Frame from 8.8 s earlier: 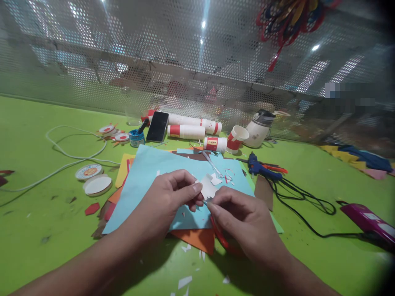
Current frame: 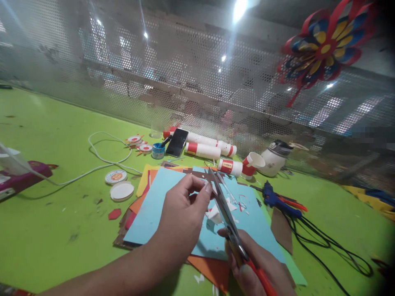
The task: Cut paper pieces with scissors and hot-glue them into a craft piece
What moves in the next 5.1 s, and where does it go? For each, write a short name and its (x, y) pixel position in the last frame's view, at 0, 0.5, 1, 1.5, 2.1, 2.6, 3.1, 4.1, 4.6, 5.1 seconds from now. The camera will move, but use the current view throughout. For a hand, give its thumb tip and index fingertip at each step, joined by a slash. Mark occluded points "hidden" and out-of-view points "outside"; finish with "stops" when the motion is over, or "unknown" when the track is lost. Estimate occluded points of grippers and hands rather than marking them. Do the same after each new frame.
tiny white paper piece: (208, 185) (209, 186) (211, 187) (206, 182) (211, 186) (214, 190) (210, 186) (211, 186) (208, 181) (213, 187)

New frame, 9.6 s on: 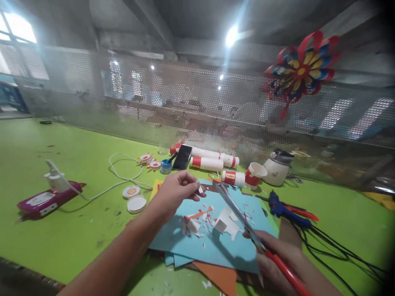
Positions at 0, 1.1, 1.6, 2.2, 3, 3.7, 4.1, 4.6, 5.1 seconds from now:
red and gold printed paper piece with white back: (193, 225) (193, 225) (193, 225) (193, 225) (195, 232) (197, 239) (200, 230) (203, 219) (206, 223)
left hand: (205, 183)/(197, 186) (183, 203)/(183, 200) (189, 206)/(189, 208) (193, 212)/(195, 212) (201, 235)/(192, 244) (197, 234)/(194, 237) (194, 239)/(189, 249) (205, 219)/(201, 228) (209, 224)/(205, 227)

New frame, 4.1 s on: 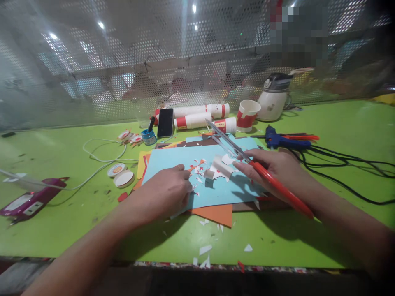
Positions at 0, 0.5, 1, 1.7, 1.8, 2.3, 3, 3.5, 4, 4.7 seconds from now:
red-handled scissors: (252, 163) (249, 160) (248, 162) (252, 154) (253, 152) (251, 152) (259, 173) (255, 187) (253, 188) (255, 173)
red and gold printed paper piece with white back: (189, 183) (189, 172) (192, 174) (199, 179) (203, 185) (214, 192) (196, 148) (200, 157) (200, 158) (195, 154)
left hand: (184, 192)/(182, 201) (187, 170)/(187, 180) (191, 173)/(189, 178) (204, 180)/(203, 175) (209, 184)/(208, 179) (212, 186)/(206, 184) (198, 143)/(200, 154) (200, 150)/(200, 162) (199, 151)/(199, 161) (194, 151)/(193, 152)
right hand: (237, 164)/(237, 163) (237, 162)/(239, 163) (237, 163)/(239, 162) (241, 155)/(246, 157) (243, 154)/(248, 156) (243, 155)/(245, 156) (243, 176)/(242, 176) (240, 200)/(230, 194) (233, 198)/(226, 189) (238, 176)/(236, 174)

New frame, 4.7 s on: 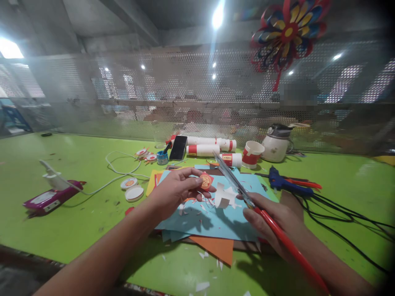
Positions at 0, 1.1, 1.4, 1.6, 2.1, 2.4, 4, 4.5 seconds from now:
red-handled scissors: (256, 209) (254, 218) (254, 220) (253, 220) (252, 224) (252, 225) (251, 195) hidden
red and gold printed paper piece with white back: (206, 182) (204, 184) (202, 184) (201, 182) (202, 183) (203, 184) (129, 210) (134, 212)
left hand: (207, 179)/(205, 180) (207, 185)/(200, 189) (207, 184)/(200, 187) (207, 183)/(203, 190) (209, 185)/(207, 192) (209, 184)/(207, 192) (138, 202)/(136, 199) (136, 206)/(138, 206)
right hand: (242, 209)/(239, 207) (237, 225)/(237, 221) (237, 228)/(244, 231) (237, 230)/(242, 230) (236, 232)/(231, 223) (235, 231)/(229, 222) (245, 195)/(249, 191) unknown

